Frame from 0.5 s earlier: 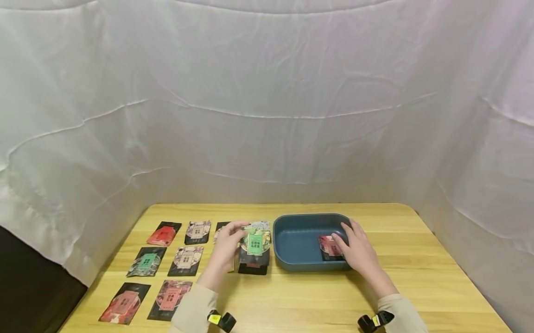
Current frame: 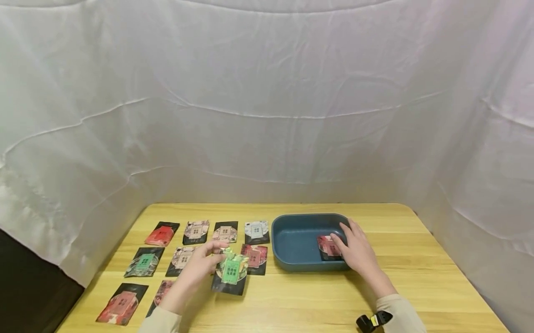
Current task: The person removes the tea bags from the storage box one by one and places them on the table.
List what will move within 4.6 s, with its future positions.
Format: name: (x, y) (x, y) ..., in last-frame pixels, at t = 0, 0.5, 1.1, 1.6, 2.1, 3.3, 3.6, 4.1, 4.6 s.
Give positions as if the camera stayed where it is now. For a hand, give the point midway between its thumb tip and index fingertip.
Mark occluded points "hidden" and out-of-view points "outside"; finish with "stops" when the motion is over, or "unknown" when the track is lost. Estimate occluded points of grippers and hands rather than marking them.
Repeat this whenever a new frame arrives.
green and black tea bag packet: (231, 273) (215, 295) stops
red and black tea bag packet: (330, 247) (330, 247) (330, 247) (330, 247) (330, 247) (330, 247) (331, 245) (331, 244) (322, 235)
left hand: (229, 250) (217, 272) (210, 270) (228, 237) (283, 224) (324, 234) (328, 235) (328, 230) (315, 222)

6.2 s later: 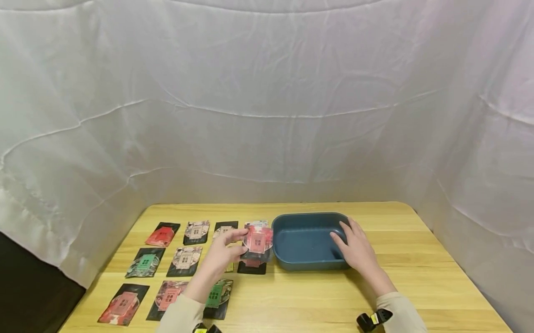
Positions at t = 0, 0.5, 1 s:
red and black tea bag packet: (257, 243) (252, 279) hidden
left hand: (248, 239) (245, 274) unknown

